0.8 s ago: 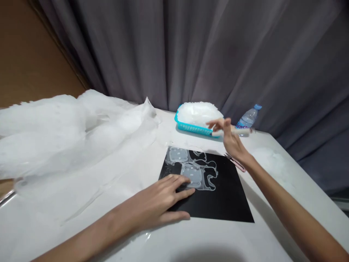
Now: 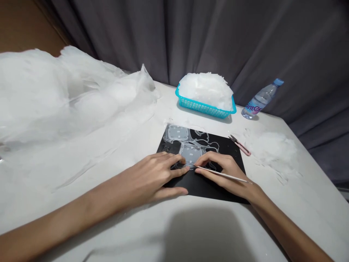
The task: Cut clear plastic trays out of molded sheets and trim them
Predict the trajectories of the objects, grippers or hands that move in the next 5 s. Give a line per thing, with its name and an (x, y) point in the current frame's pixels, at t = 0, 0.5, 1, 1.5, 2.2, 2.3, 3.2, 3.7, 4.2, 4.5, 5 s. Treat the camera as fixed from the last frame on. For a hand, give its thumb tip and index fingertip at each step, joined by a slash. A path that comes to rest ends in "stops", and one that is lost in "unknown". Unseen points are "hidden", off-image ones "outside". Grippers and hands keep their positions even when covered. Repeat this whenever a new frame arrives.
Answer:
white craft knife: (221, 175) (221, 174) (224, 182) (224, 180) (216, 190) (215, 188) (235, 168) (244, 179) (242, 202) (229, 192) (221, 172)
clear molded sheet remnant: (191, 146) (191, 146) (191, 146) (191, 146) (191, 146) (191, 146) (196, 145) (195, 143) (192, 149) (192, 151) (193, 152)
left hand: (187, 192)/(193, 170) (188, 193)/(196, 170) (186, 191)/(192, 169) (185, 189)/(193, 171) (186, 187)/(193, 171) (187, 181)/(189, 170) (188, 158)/(186, 166) (184, 152)/(176, 163) (189, 159)/(188, 149) (196, 171)/(190, 154) (198, 172)/(191, 152)
right hand: (199, 170)/(197, 168) (197, 170)/(194, 171) (201, 171)/(197, 174) (200, 173)/(196, 174) (194, 171)/(190, 162) (193, 171)/(189, 162) (216, 146)/(211, 147) (218, 152)/(212, 149) (207, 178)/(195, 183) (212, 160)/(200, 153) (199, 162)/(200, 169)

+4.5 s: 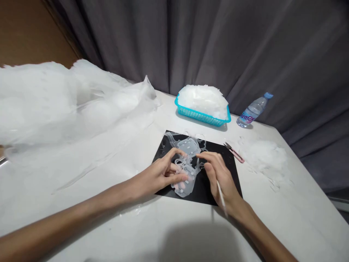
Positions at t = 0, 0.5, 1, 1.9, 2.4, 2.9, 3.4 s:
white craft knife: (221, 196) (215, 178) (221, 164) (217, 180) (215, 185) (209, 185) (213, 183)
left hand: (192, 176)/(187, 160) (193, 177)/(187, 158) (186, 175)/(189, 166) (192, 172)/(187, 169) (196, 176)/(191, 175) (197, 181)/(189, 176) (196, 173)/(193, 180)
right hand: (207, 166)/(196, 159) (195, 168)/(195, 175) (216, 150)/(216, 156) (197, 168)/(198, 159) (198, 173)/(198, 166) (199, 167)/(194, 163) (195, 173)/(195, 177)

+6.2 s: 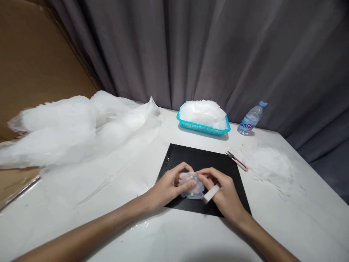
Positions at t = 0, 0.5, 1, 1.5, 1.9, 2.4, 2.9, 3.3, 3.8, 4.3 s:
white craft knife: (211, 193) (290, 155) (246, 164) (221, 186) (227, 178) (245, 175) (231, 175) (222, 175) (216, 187) (235, 199)
large clear molded tray sheet: hidden hidden (159, 154) (178, 207) (180, 201) (184, 199) (195, 193) (193, 194) (187, 195) (195, 199)
left hand: (198, 183)/(193, 178) (141, 148)/(140, 151) (164, 153)/(158, 163) (218, 178)/(204, 184) (196, 166)/(189, 161) (203, 166)/(196, 163) (198, 146)/(213, 164) (193, 144)/(198, 147) (192, 158)/(188, 145) (202, 182)/(208, 168)
right hand: (199, 175)/(195, 176) (291, 149)/(290, 149) (249, 152)/(246, 149) (223, 177)/(208, 169) (221, 164)/(216, 163) (228, 163)/(213, 164) (236, 173)/(221, 150) (213, 178)/(210, 168) (208, 202)/(205, 169) (224, 205)/(215, 205)

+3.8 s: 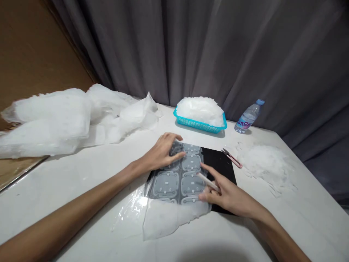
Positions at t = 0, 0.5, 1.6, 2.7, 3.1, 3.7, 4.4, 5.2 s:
white craft knife: (208, 182) (225, 194) (234, 178) (231, 177) (234, 183) (227, 186) (247, 158) (218, 166)
large clear molded tray sheet: (179, 189) (186, 193) (192, 194) stops
small clear plastic tray: hidden hidden hidden hidden hidden hidden (217, 144) (199, 166)
left hand: (186, 154)/(183, 141) (195, 177)/(202, 164) (207, 180)/(208, 165) (208, 181)/(206, 164) (208, 182)/(206, 164) (207, 181)/(205, 164) (206, 173)/(204, 153) (204, 161)/(200, 169)
right hand: (199, 196)/(198, 165) (214, 199)/(206, 200) (213, 171)/(211, 172) (210, 173)/(208, 176) (214, 174)/(210, 176) (212, 177)/(206, 176) (229, 144)/(224, 144) (207, 156)/(203, 160)

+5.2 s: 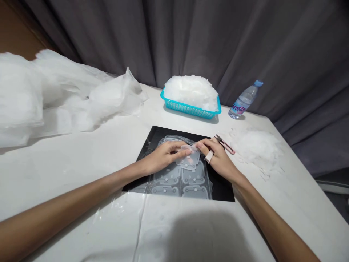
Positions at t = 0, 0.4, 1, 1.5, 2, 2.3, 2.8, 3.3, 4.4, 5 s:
white craft knife: (209, 156) (205, 148) (219, 160) (216, 163) (228, 160) (218, 164) (218, 164) (211, 167) (225, 169) (206, 167)
small clear plastic tray: (189, 156) (199, 168) (191, 154) (190, 156) (191, 156) (190, 156) (189, 156) (189, 151) hidden hidden
left hand: (194, 150)/(190, 159) (191, 167)/(200, 170) (192, 147)/(198, 153) (192, 146)/(196, 154) (191, 145)/(197, 152) (190, 146)/(196, 153) (181, 132)/(198, 153) (189, 140)/(191, 148) (175, 170)/(179, 149) (180, 166)/(182, 145)
right hand: (198, 145)/(193, 149) (200, 140)/(201, 147) (205, 146)/(200, 148) (200, 151)/(199, 152) (210, 143)/(201, 149) (200, 151)/(198, 152) (202, 149)/(199, 153) (210, 151)/(204, 152) (215, 151)/(202, 147) (182, 164)/(181, 163)

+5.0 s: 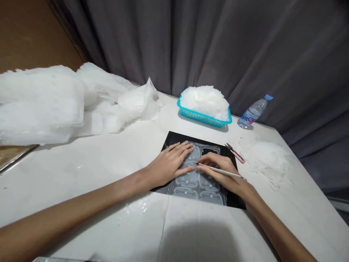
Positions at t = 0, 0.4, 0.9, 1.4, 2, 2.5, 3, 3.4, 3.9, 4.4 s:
white craft knife: (221, 171) (218, 167) (215, 172) (216, 171) (214, 174) (218, 172) (223, 179) (223, 172) (223, 172) (228, 158)
large clear molded tray sheet: (197, 193) (197, 193) (197, 193) (197, 193) (197, 193) (197, 189) (197, 186) (198, 185) (198, 187) (195, 184)
left hand: (196, 169)/(197, 150) (193, 170)/(192, 157) (194, 171)/(191, 146) (194, 171)/(191, 146) (194, 172)/(189, 146) (187, 150)/(183, 149) (190, 141)/(186, 138) (189, 138)/(195, 140) (188, 138)/(196, 140) (183, 135)/(185, 141)
right hand: (199, 167)/(197, 165) (195, 163)/(195, 166) (194, 166)/(192, 167) (195, 166)/(194, 167) (194, 167)/(193, 167) (203, 157)/(201, 156) (216, 150)/(208, 146) (214, 148)/(210, 145) (210, 149)/(205, 143) (219, 142)/(216, 139)

